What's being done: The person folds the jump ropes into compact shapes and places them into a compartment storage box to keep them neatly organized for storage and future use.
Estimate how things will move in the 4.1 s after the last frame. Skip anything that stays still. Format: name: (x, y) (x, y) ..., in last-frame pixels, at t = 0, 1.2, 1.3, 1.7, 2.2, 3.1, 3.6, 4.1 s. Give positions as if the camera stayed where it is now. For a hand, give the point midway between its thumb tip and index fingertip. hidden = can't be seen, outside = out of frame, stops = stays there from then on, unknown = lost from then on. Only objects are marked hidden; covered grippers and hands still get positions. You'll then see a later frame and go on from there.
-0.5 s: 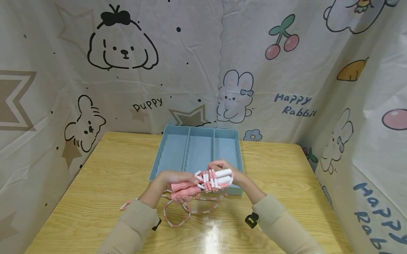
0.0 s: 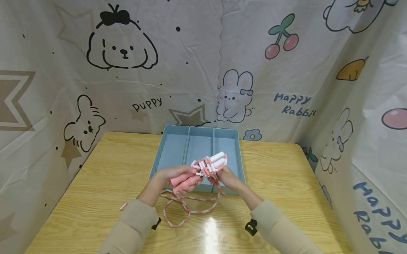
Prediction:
pink and white beaded jump rope: (200, 171) (191, 156) (191, 156) (191, 155) (188, 152) (194, 164) (197, 174) (201, 185)
left hand: (197, 177) (190, 163) (190, 163) (190, 162) (187, 159) (192, 169) (193, 180) (196, 188)

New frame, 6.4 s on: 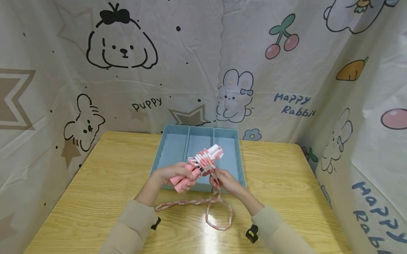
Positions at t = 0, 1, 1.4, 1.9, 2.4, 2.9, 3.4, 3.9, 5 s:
pink and white beaded jump rope: (198, 166) (193, 159) (193, 157) (192, 154) (190, 152) (194, 161) (196, 171) (198, 176) (204, 190)
left hand: (195, 177) (193, 170) (192, 169) (192, 165) (190, 163) (192, 170) (192, 180) (191, 185) (193, 197)

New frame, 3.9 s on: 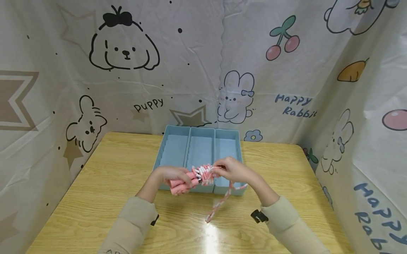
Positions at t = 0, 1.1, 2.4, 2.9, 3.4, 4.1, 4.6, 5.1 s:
pink and white beaded jump rope: (199, 177) (205, 191) (203, 173) (199, 165) (193, 159) (193, 162) stops
left hand: (192, 186) (194, 198) (196, 184) (194, 175) (190, 170) stops
right hand: (213, 172) (211, 174) (212, 175) (209, 175) (209, 181) (214, 184) (216, 182) (219, 180)

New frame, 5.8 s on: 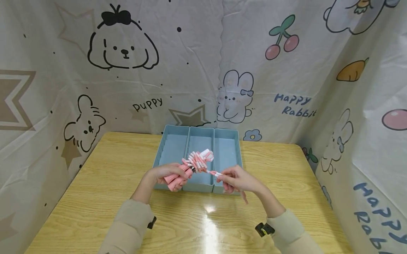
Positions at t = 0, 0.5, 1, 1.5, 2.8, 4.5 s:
pink and white beaded jump rope: (192, 167) (194, 174) (198, 181) (198, 186) (198, 194) (197, 182)
left hand: (189, 177) (188, 182) (190, 189) (189, 192) (188, 201) (189, 191)
right hand: (218, 180) (219, 178) (220, 179) (217, 178) (214, 179) (213, 173)

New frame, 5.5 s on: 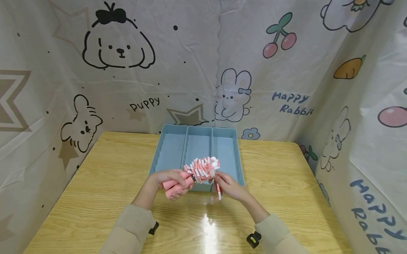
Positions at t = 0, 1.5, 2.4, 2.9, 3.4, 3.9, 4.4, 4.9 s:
pink and white beaded jump rope: (195, 175) (194, 163) (196, 169) (196, 175) (196, 179) (197, 182) (197, 187) (197, 190)
left hand: (187, 184) (191, 174) (192, 178) (192, 184) (190, 188) (189, 190) (189, 193) (190, 196)

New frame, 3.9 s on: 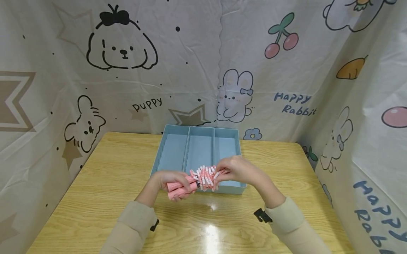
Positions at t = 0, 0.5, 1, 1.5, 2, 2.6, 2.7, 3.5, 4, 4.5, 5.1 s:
pink and white beaded jump rope: (198, 182) (198, 187) (199, 190) (201, 191) (201, 190) (201, 187) (200, 186) (196, 181) stops
right hand: (216, 178) (218, 175) (218, 174) (217, 175) (216, 172) (214, 167) (214, 167) (214, 170) (218, 168) (219, 164) (219, 163)

